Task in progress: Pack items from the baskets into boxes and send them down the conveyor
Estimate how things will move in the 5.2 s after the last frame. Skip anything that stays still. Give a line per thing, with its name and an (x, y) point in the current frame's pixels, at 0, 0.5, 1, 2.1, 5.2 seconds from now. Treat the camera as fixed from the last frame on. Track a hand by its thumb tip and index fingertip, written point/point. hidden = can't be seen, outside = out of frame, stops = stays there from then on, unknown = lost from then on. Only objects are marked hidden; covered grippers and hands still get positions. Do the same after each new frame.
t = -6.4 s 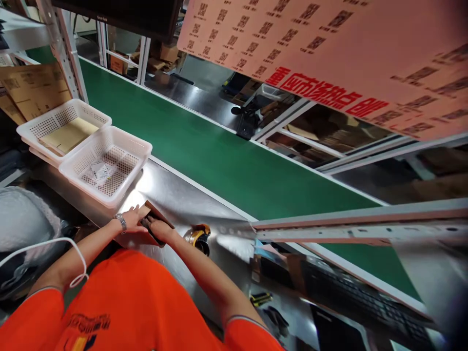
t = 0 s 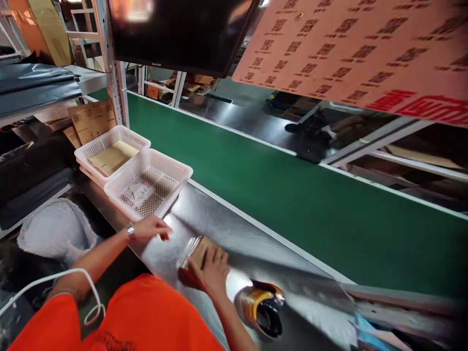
white shipping label: (137, 192) (137, 192) (142, 192) (232, 311) (213, 268)
right hand: (194, 256)/(209, 246) (194, 268)/(201, 251) (196, 266)/(202, 249) (240, 344)/(219, 326) (218, 286)/(217, 291)

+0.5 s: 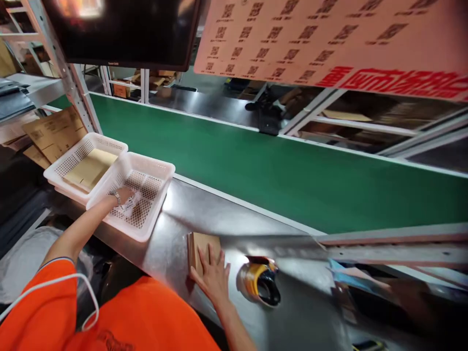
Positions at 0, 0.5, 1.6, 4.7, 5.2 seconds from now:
white shipping label: (130, 202) (129, 202) (239, 309) (213, 262) (211, 262)
right hand: (196, 266)/(198, 247) (197, 263)/(199, 244) (254, 342)/(231, 327) (221, 280)/(221, 285) (218, 275)/(224, 283)

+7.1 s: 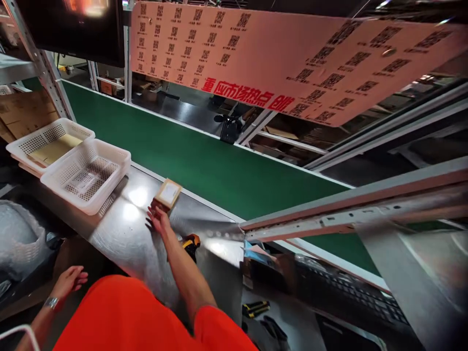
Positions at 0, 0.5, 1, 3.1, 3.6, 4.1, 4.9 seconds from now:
small brown cardboard box: (167, 196) (167, 148) stops
white shipping label: (169, 192) (174, 154) stops
white perforated plastic basket: (51, 144) (51, 144) (51, 144) (79, 173) (95, 173) stops
flat brown cardboard box blank: (54, 150) (54, 150) (54, 150) (54, 150) (89, 161) (76, 154) (141, 244)
left hand: (86, 265)/(83, 269) (76, 217)/(80, 218) (80, 189)/(78, 194) (94, 198)/(98, 195) (99, 189)/(105, 182) (72, 149)/(78, 154) (113, 228)/(118, 225)
right hand: (155, 208)/(155, 206) (136, 264)/(135, 259) (146, 256)/(147, 251) unknown

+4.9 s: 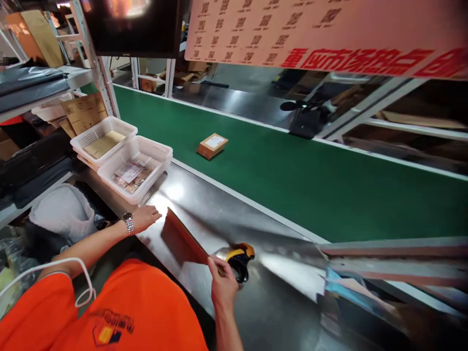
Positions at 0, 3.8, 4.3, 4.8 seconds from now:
flat brown cardboard box blank: (186, 241) (180, 228) stops
white power bank with cable: hidden (111, 221) (149, 228) (165, 230)
left hand: (153, 221)/(158, 219) (105, 223)/(103, 228) (138, 216)/(137, 221) unknown
right hand: (209, 256)/(209, 259) (175, 233)/(177, 232) (162, 220)/(161, 222) (163, 233)/(160, 239)

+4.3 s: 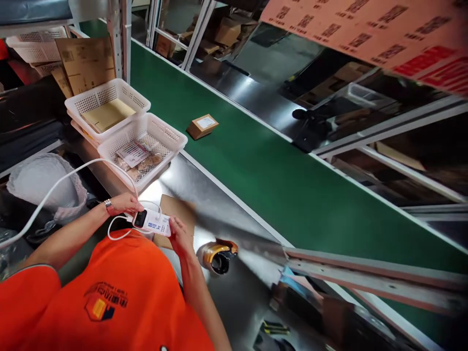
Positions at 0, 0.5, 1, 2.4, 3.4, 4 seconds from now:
white power bank with cable: (153, 221) (167, 224) (166, 218) (167, 220) (157, 220) (159, 224)
right hand: (170, 216)/(165, 215) (165, 227)/(160, 231) (164, 226)/(170, 228) (162, 227)/(168, 228) (160, 231)/(162, 222) (161, 234)/(164, 225)

